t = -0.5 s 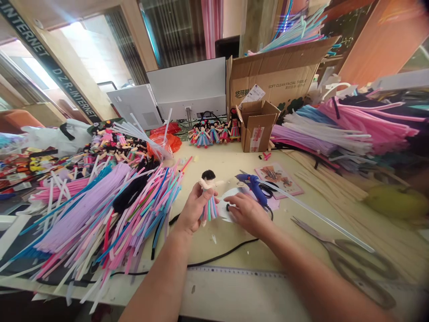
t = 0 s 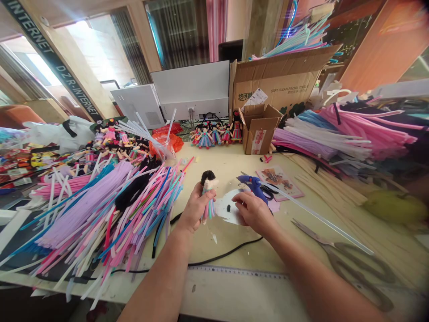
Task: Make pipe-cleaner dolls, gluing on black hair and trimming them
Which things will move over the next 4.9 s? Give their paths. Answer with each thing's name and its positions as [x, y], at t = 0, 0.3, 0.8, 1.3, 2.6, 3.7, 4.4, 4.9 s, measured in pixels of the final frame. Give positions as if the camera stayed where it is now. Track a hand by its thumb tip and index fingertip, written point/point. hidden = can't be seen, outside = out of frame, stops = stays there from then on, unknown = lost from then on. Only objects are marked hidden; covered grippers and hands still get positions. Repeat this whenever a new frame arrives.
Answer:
blue hot glue gun: [254, 186] [254, 186] [253, 183] [263, 180] [255, 186] stops
left hand: [216, 190]/[211, 188] [214, 188]/[211, 185] [224, 194]/[220, 194] [223, 198]/[220, 188] stops
right hand: [239, 203]/[233, 202] [249, 213]/[261, 219] [248, 186]/[251, 189] [262, 181]/[257, 190] [253, 187]/[255, 201] [253, 188]/[258, 203] stops

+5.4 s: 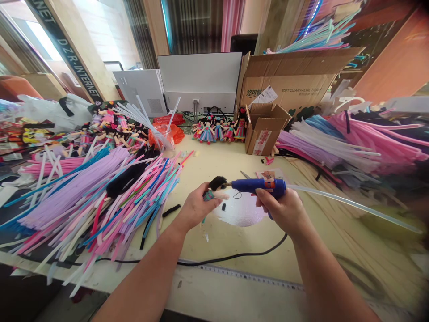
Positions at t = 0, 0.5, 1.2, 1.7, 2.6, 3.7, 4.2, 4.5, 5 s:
small black pipe-cleaner hair piece: [223, 207] [223, 207] [223, 207] [223, 207] [223, 207] [219, 197] stops
left hand: [219, 200]/[218, 186] [219, 200]/[219, 186] [219, 199]/[218, 186] [219, 193]/[216, 188] [215, 188]/[211, 185] [219, 191]/[215, 182] [221, 195]/[216, 183] stops
right hand: [255, 189]/[259, 206] [256, 188]/[261, 205] [254, 190]/[259, 198] [258, 183]/[257, 187] [253, 213]/[263, 220] [219, 201]/[221, 198] stops

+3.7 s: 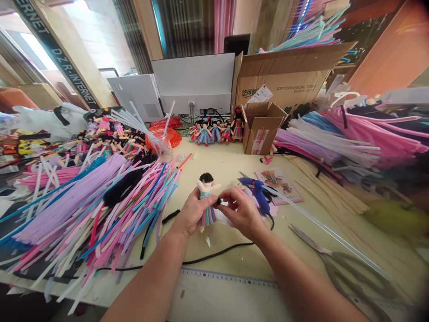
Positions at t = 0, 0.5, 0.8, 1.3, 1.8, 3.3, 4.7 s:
pipe-cleaner doll with black hair and striped skirt: [206, 198] [208, 198] [207, 198] [208, 198] [207, 197] [209, 199] [221, 206]
small black pipe-cleaner hair piece: [219, 200] [219, 200] [220, 201] [220, 200] [220, 200] [223, 199] [227, 192]
left hand: [218, 195]/[214, 185] [220, 199]/[215, 186] [220, 197]/[215, 185] [221, 199]/[215, 184] [221, 198]/[216, 186] [222, 197]/[216, 186] [231, 212]/[230, 193]
right hand: [219, 205]/[221, 202] [221, 205]/[219, 199] [220, 204]/[220, 201] [220, 203]/[219, 199] [220, 202]/[220, 201] [222, 201]/[224, 201] [229, 198]/[227, 189]

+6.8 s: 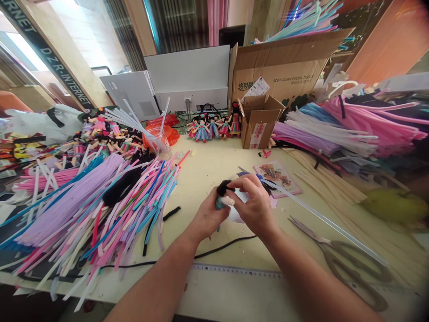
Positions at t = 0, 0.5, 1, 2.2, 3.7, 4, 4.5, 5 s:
pipe-cleaner doll with black hair and striped skirt: [222, 200] [220, 203] [223, 201] [223, 201] [220, 204] [219, 205] [218, 208] [218, 208]
left hand: [228, 206]/[230, 187] [231, 206]/[230, 195] [233, 206]/[231, 187] [234, 208]/[230, 187] [222, 191]/[229, 202] [222, 190]/[228, 200] [217, 190]/[229, 199] [218, 189]/[230, 204]
right hand: [230, 190]/[229, 189] [240, 183]/[235, 180] [230, 190]/[229, 188] [231, 190]/[228, 182] [234, 185]/[227, 180] [233, 186]/[226, 181] [232, 185]/[231, 181] [230, 191]/[228, 185]

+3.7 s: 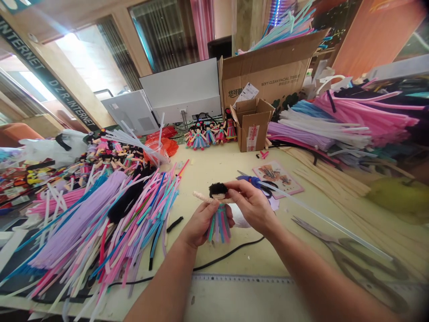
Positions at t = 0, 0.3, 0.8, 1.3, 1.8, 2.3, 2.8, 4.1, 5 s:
left hand: [219, 198]/[228, 209] [219, 197]/[227, 206] [215, 197]/[228, 205] [215, 196]/[229, 210] [214, 197]/[228, 216] [211, 194]/[226, 219] [214, 195]/[228, 214] [193, 192]/[224, 193] [201, 189]/[223, 191]
right hand: [230, 190]/[224, 187] [230, 192]/[223, 188] [228, 191]/[227, 187] [227, 197]/[225, 191] [226, 197]/[224, 195] [223, 198]/[221, 192] [226, 197]/[223, 191] [221, 199]/[220, 189] [222, 200]/[220, 186]

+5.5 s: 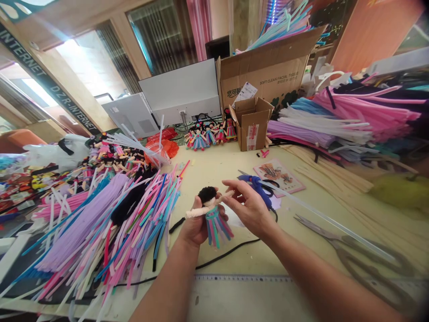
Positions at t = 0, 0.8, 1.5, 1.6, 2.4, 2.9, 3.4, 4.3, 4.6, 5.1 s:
pipe-cleaner doll with black hair and striped skirt: [212, 215] [216, 217] [216, 217] [216, 217] [213, 218] [211, 218] [212, 217] [213, 219] [217, 221] [218, 224]
left hand: [199, 194]/[215, 190] [204, 194]/[215, 197] [205, 196]/[218, 196] [205, 197]/[218, 195] [202, 195]/[215, 195] [203, 194]/[214, 197] [201, 195]/[216, 191] [207, 194]/[218, 197] [212, 197]/[223, 201] [214, 197]/[224, 199]
right hand: [222, 196]/[222, 184] [220, 204]/[216, 189] [220, 204]/[218, 189] [220, 204]/[219, 188] [220, 203]/[219, 187] [219, 204]/[218, 188] [220, 204]/[218, 189] [225, 198]/[219, 191] [227, 196]/[226, 201] [225, 198]/[225, 201]

